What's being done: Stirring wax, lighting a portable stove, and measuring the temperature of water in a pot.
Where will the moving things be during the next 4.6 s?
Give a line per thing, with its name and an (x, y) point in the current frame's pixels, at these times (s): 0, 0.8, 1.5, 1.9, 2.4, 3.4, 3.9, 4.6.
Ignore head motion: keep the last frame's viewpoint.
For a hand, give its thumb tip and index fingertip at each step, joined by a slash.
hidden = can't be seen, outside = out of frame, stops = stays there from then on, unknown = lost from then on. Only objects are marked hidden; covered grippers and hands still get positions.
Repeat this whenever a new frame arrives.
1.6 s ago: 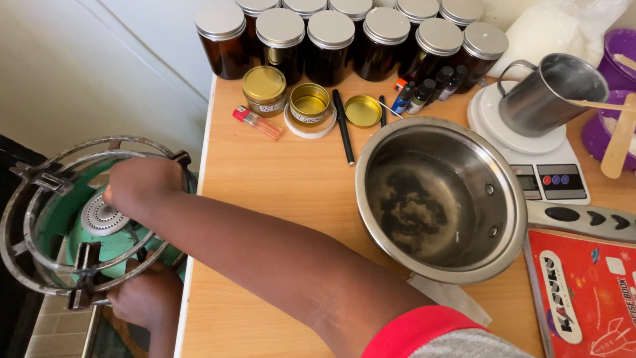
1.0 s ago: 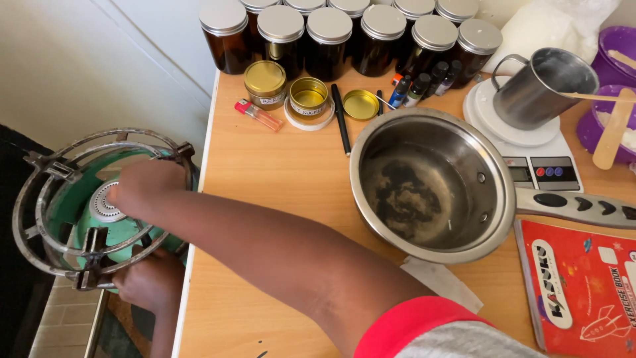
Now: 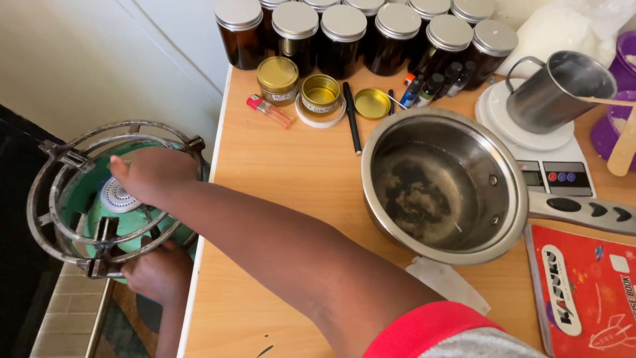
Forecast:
steel saucepan: (444, 186) (444, 186) (444, 186) (429, 182) (434, 182) (434, 184) (434, 184) (427, 183)
left hand: (159, 250)/(155, 256) (166, 237)/(154, 256) (150, 297)/(148, 295) (154, 265)/(162, 260) (172, 258)/(151, 253) (162, 236)/(152, 263) stops
right hand: (111, 155)/(146, 190) (224, 179)/(224, 145) (491, 199)/(479, 155) (552, 220)/(568, 209) (557, 207)/(577, 224) (553, 211)/(574, 219) (556, 207)/(576, 221) (546, 193)/(557, 185)

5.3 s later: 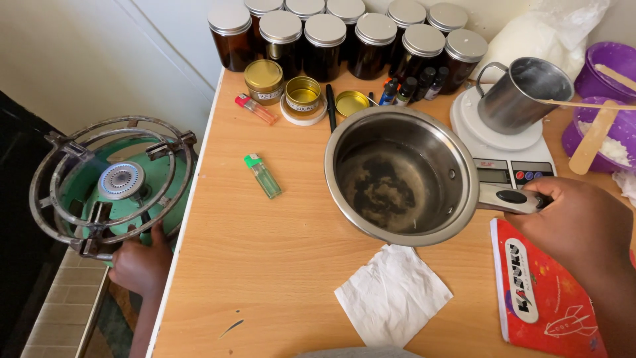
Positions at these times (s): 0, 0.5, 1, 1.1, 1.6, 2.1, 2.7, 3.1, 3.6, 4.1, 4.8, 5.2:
steel saucepan: (401, 176) (402, 177) (401, 179) (398, 179) (402, 177) (401, 178) (319, 145) (157, 98) (85, 139) (65, 144) (69, 146) (70, 145)
green lighter: (263, 175) (263, 175) (263, 175) (263, 175) (263, 175) (300, 142) stops
left hand: (158, 225)/(142, 250) (153, 228)/(143, 246) (152, 245)/(132, 243) (135, 248)/(125, 250) (242, 229)/(242, 188) (280, 186)/(300, 153) unknown
right hand: (507, 212)/(521, 195) (508, 214)/(519, 199) (506, 215)/(519, 195) (505, 215)/(517, 196) (507, 213)/(518, 202) (501, 214)/(515, 207) (445, 158)/(458, 139) (307, 105)/(306, 92) (220, 129)/(208, 123) (194, 128)/(193, 128) (198, 150)/(193, 129) (204, 146)/(189, 132)

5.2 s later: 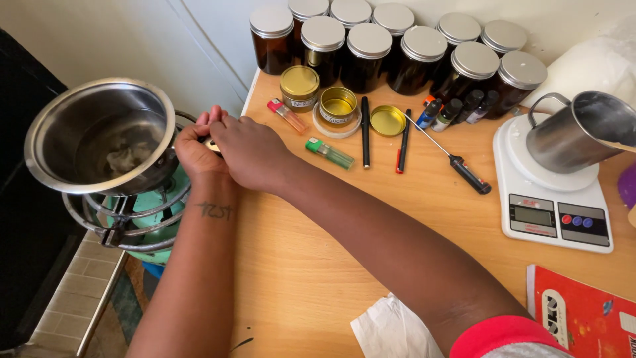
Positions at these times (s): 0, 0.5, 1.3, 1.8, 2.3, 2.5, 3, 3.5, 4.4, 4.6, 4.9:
steel saucepan: (101, 137) (99, 138) (94, 137) (90, 137) (89, 142) (88, 142) (92, 142) (91, 142) (92, 138) stops
digital probe thermometer: (462, 167) (462, 167) (462, 167) (420, 135) (476, 166) (496, 165) (424, 230) (485, 177) (228, 98) (134, 41) (167, 53)
white paper tissue: (394, 330) (394, 330) (394, 330) (394, 330) (394, 330) (394, 330) (408, 280) (423, 221) (422, 205) stops
left hand: (210, 132)/(207, 113) (210, 133)/(205, 116) (205, 131)/(205, 130) (201, 132)/(201, 137) stops
right hand: (231, 151)/(217, 135) (242, 155)/(222, 132) (240, 180)/(223, 141) (420, 153)/(432, 151) (483, 184)/(490, 178) (489, 195)/(490, 189) (422, 242)/(412, 246) (475, 195)/(461, 197) (240, 81)/(244, 77) (148, 20)/(156, 26) (183, 36)/(176, 42)

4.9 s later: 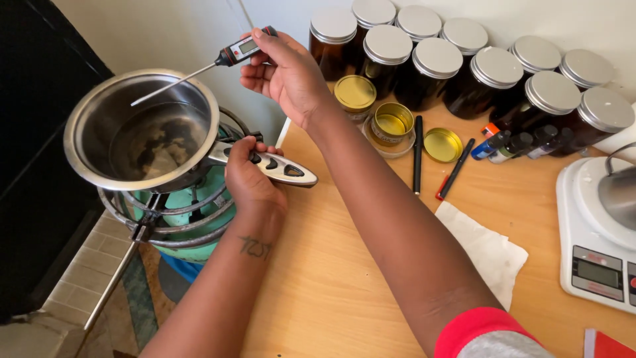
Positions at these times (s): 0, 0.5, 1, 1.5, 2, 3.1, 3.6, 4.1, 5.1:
steel saucepan: (142, 130) (148, 126) (160, 128) (167, 126) (166, 127) (162, 127) stops
digital probe thermometer: (238, 52) (238, 67) (232, 78) (235, 76) (236, 76) (234, 81) (233, 83) (228, 86) (227, 98)
left hand: (253, 139)/(254, 145) (255, 139)/(254, 144) (249, 132)/(250, 142) (243, 128)/(250, 145) (247, 133)/(251, 146) (254, 138)/(258, 148) (251, 135)/(257, 147) stops
right hand: (257, 34)/(245, 38) (254, 59)/(247, 64) (238, 69)/(226, 60) (239, 65)/(230, 54) (237, 67)/(228, 58) (237, 70)/(227, 58) (234, 73)/(228, 53) (231, 75)/(224, 52) (220, 84)/(219, 62)

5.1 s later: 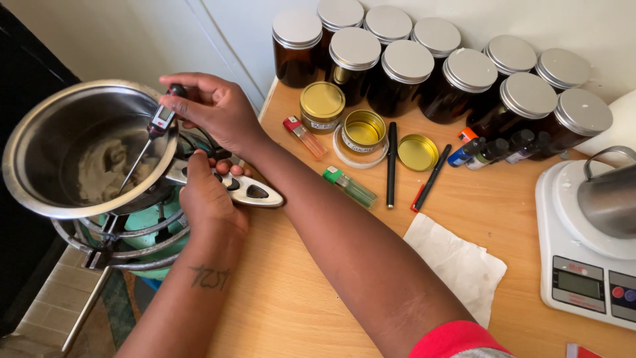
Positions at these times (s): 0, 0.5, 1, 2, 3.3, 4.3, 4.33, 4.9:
steel saucepan: (91, 149) (90, 149) (93, 150) (96, 150) (118, 151) stops
left hand: (205, 151)/(213, 162) (205, 151)/(212, 163) (203, 153)/(211, 166) (206, 150)/(213, 162) (208, 152)/(210, 167) (207, 150)/(209, 166) (208, 150)/(209, 165) (222, 152)/(217, 166)
right hand: (163, 100)/(162, 75) (168, 96)/(165, 76) (176, 96)/(169, 76) (162, 102)/(159, 77) stops

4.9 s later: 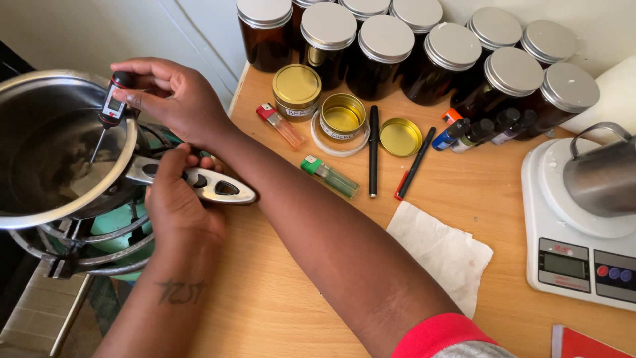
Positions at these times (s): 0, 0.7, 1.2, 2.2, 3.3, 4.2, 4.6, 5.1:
left hand: (186, 146)/(181, 161) (210, 158)/(174, 169) stops

